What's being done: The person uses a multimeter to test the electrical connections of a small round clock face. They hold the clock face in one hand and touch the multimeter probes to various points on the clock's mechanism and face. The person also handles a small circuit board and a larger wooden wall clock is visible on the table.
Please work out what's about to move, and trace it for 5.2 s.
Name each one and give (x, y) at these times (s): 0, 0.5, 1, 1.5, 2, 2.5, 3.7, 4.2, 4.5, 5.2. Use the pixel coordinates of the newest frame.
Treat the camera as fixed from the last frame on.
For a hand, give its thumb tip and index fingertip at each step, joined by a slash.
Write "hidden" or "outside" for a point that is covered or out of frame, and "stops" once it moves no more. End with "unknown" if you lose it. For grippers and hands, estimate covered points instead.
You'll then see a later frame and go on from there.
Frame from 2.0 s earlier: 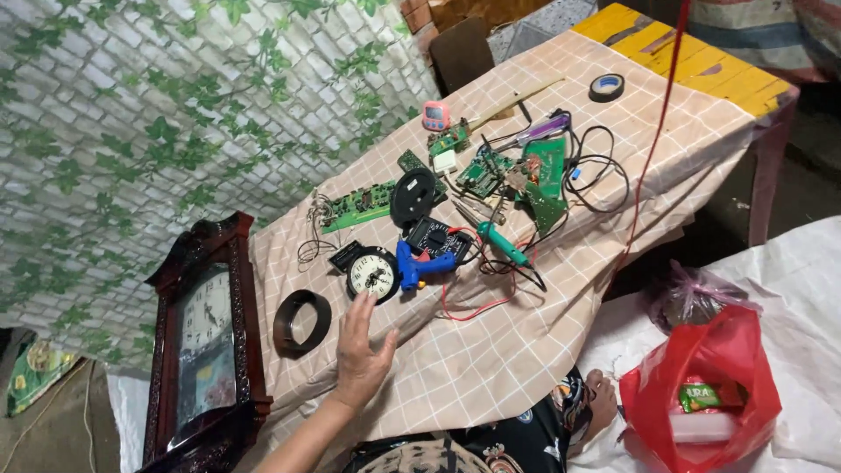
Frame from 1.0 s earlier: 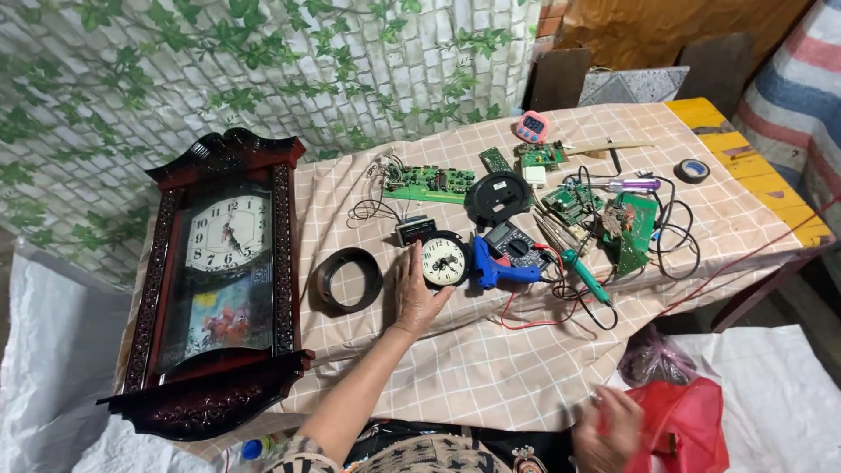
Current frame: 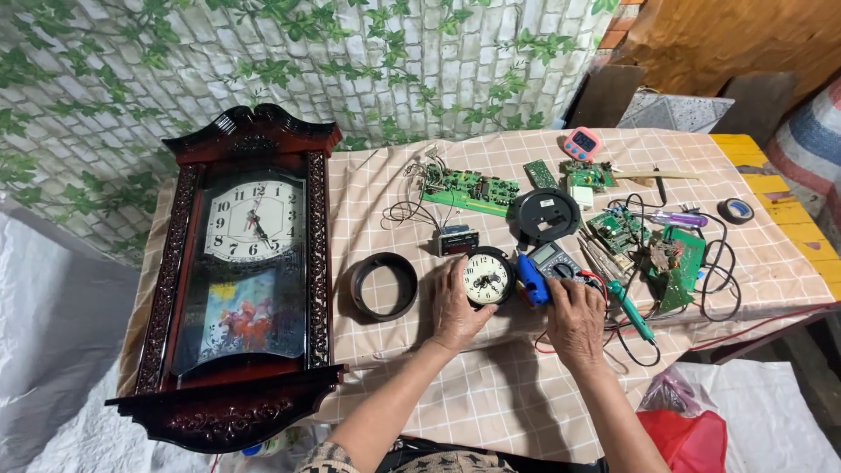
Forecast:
small round black clock with cream face: (486, 277) (486, 285) (496, 271) (513, 274) (516, 276) (514, 275) (519, 279) (517, 269) (491, 278) (485, 292)
blue hot glue gun: (534, 280) (556, 292) (579, 302) (575, 311) (576, 312) (579, 311) (585, 296) (584, 284) (575, 267) (588, 242)
left hand: (493, 309)/(466, 256) (501, 313)/(470, 256) (513, 292)/(479, 246) (494, 259)/(524, 257) (498, 259)/(530, 257) (503, 264)/(527, 255) (497, 260)/(539, 266) (510, 270)/(516, 246) (467, 264)/(504, 257) (453, 274)/(499, 275)
right hand: (552, 304)/(549, 278) (577, 310)/(574, 286) (597, 324)/(598, 302) (595, 335)/(599, 310) (597, 335)/(600, 310) (598, 334)/(597, 314) (601, 320)/(604, 299) (603, 308)/(602, 295) (585, 289)/(588, 269) (595, 265)/(595, 251)

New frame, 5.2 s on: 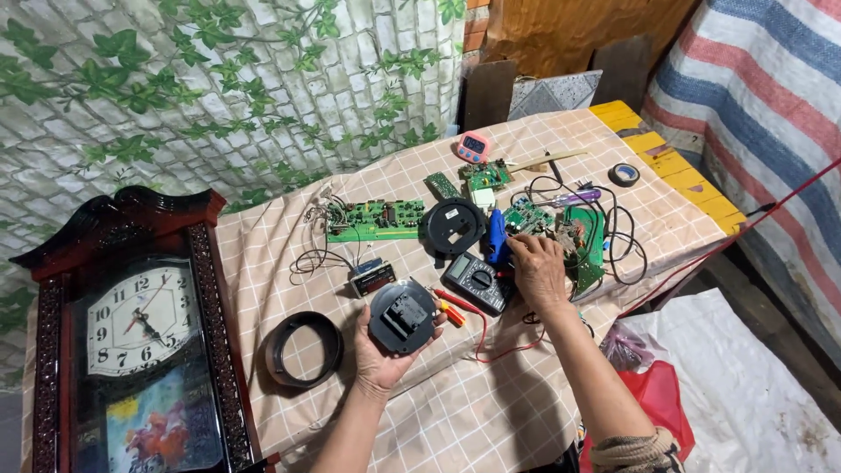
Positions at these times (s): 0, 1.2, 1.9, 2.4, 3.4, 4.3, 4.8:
small round black clock with cream face: (402, 317) (382, 319) (400, 327) (402, 329) stops
screwdriver with yellow and red handle: (448, 311) (453, 310) (447, 352) (448, 354) (451, 348) (447, 346) (444, 351)
left hand: (366, 306)/(417, 293) (349, 317)/(399, 290) (371, 323)/(414, 299) (379, 329)/(417, 302) (388, 335)/(418, 306) stops
right hand: (513, 255)/(509, 242) (465, 317)/(468, 311) (469, 358)/(465, 340) (470, 357)/(465, 339) (476, 345)/(477, 330) (467, 344)/(465, 330) (467, 348)/(455, 331)

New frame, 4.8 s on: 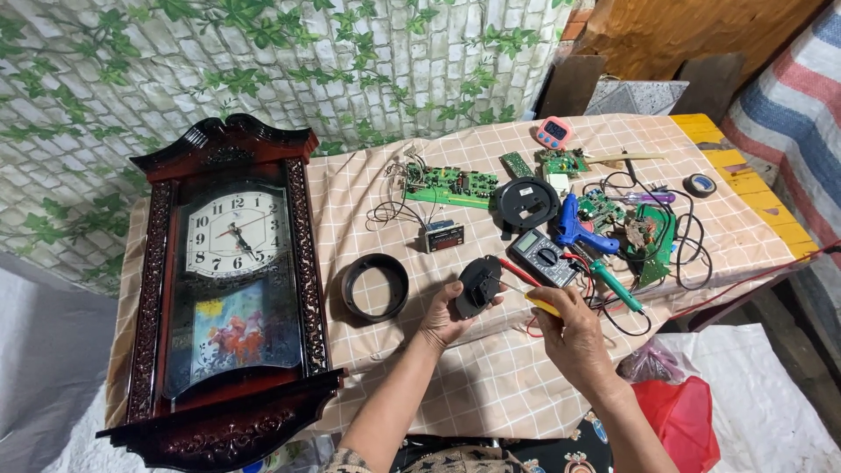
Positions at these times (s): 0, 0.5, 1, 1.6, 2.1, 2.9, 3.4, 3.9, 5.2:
screwdriver with yellow and red handle: (534, 300) (536, 299) (532, 300) (540, 304) (532, 318) (520, 318) (522, 313) (523, 316) (530, 316)
left hand: (462, 285)/(485, 267) (462, 286)/(488, 267) (462, 287)/(488, 268) (454, 279)/(486, 264) (443, 268)/(488, 262) (439, 264)/(490, 263) (442, 265)/(490, 262) (441, 263)/(492, 263) (461, 277)/(494, 272)
right hand: (541, 310)/(533, 291) (541, 307)/(542, 289) (539, 308)/(543, 294) (546, 315)/(551, 311) (531, 325)/(538, 313) (521, 325)/(528, 315) (523, 320)/(530, 311) (524, 323)/(529, 312) (533, 322)/(539, 320)

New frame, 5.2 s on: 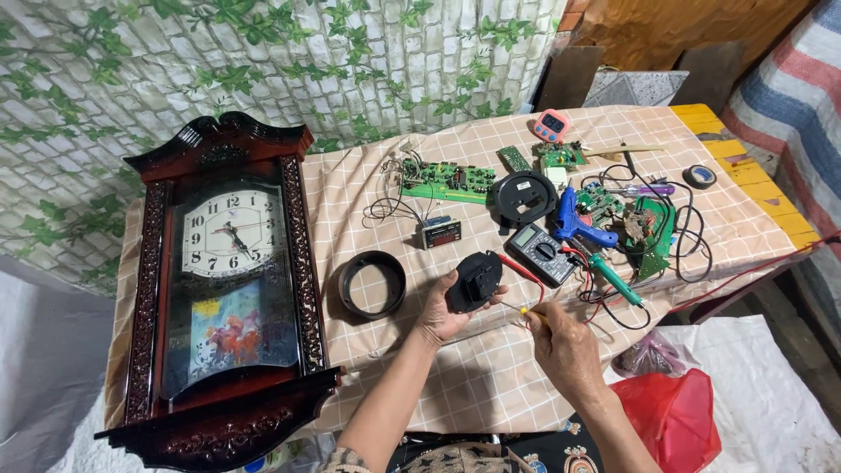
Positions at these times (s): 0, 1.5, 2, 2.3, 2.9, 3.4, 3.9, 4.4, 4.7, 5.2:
small round black clock with cream face: (474, 281) (470, 272) (475, 269) (474, 268) (466, 262) (467, 267) (479, 275) (487, 266) (481, 263) (478, 261)
screwdriver with yellow and red handle: (526, 311) (511, 269) (511, 269) (511, 269) (511, 269) (507, 268) (523, 274) (520, 260) (526, 266) (519, 289)
left hand: (457, 273)/(491, 267) (481, 311)/(455, 239) (475, 302)/(456, 236) (469, 295)/(444, 234) (456, 279)/(441, 235) (453, 268)/(449, 239) (462, 257)/(465, 235) (469, 250)/(467, 235) (465, 245)/(468, 228) (469, 258)/(474, 247)
right hand: (530, 317)/(535, 315) (493, 295)/(502, 273) (493, 295)/(503, 273) (489, 300)/(501, 284) (476, 307)/(488, 286) (514, 286)/(519, 273) (526, 285)/(527, 281) (523, 273)/(526, 270) (528, 277)/(531, 273) (531, 307)/(528, 288)

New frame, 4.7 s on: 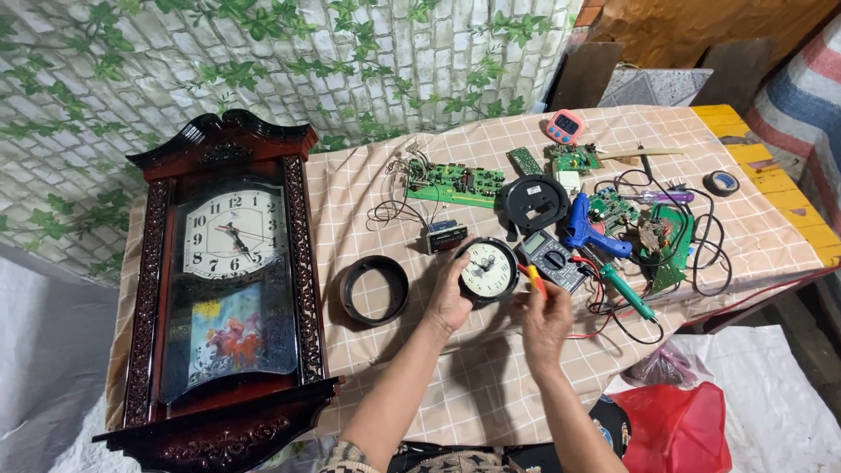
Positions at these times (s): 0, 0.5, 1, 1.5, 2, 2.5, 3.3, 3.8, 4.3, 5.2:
screwdriver with yellow and red handle: (534, 275) (525, 303) (520, 301) (517, 303) (514, 302) (514, 299) (520, 299) stops
left hand: (470, 253)/(473, 234) (474, 266)/(479, 254) (483, 276)/(484, 260) (487, 277)/(489, 264) stops
right hand: (535, 286)/(538, 282) (537, 320)/(534, 301) (533, 319)/(531, 299) (529, 321)/(525, 303) (523, 317)/(525, 299) (523, 312)/(521, 298) (527, 308)/(529, 291) (518, 311)/(524, 302) (522, 309)/(524, 299) (523, 311)/(526, 288)

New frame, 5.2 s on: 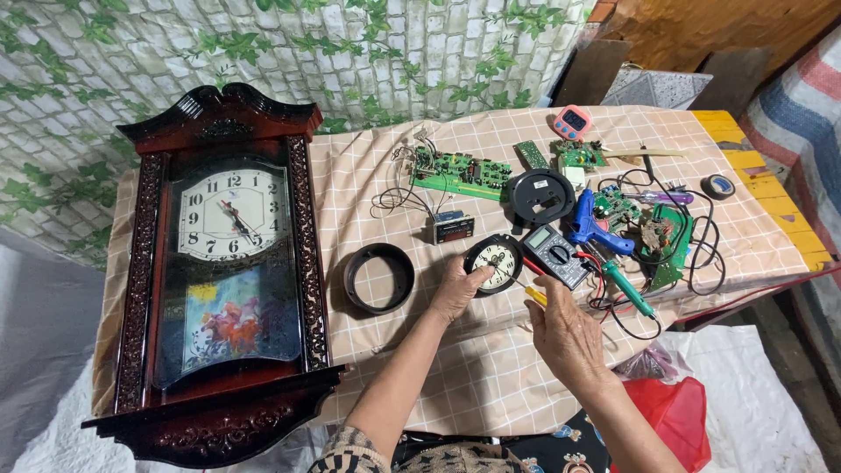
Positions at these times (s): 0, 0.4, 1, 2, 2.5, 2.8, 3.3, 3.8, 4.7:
screwdriver with yellow and red handle: (532, 293) (528, 293) (527, 294) (534, 292) (529, 292) (532, 293) (617, 314) (601, 358) (645, 222)
left hand: (502, 267)/(500, 263) (500, 268)/(500, 258) (501, 268)/(501, 256) (501, 266)/(499, 255) (502, 267)/(501, 255) (499, 266)/(497, 257) (495, 272)/(488, 252) (478, 268)/(479, 251) (472, 254)/(481, 253)
right hand: (533, 305)/(537, 282) (526, 301)/(539, 304) (525, 304)/(534, 297) (533, 297)/(543, 301) (528, 300)/(538, 299) (534, 300)/(540, 308) (621, 323)/(624, 317) (603, 364)/(608, 355) (643, 226)/(653, 227)

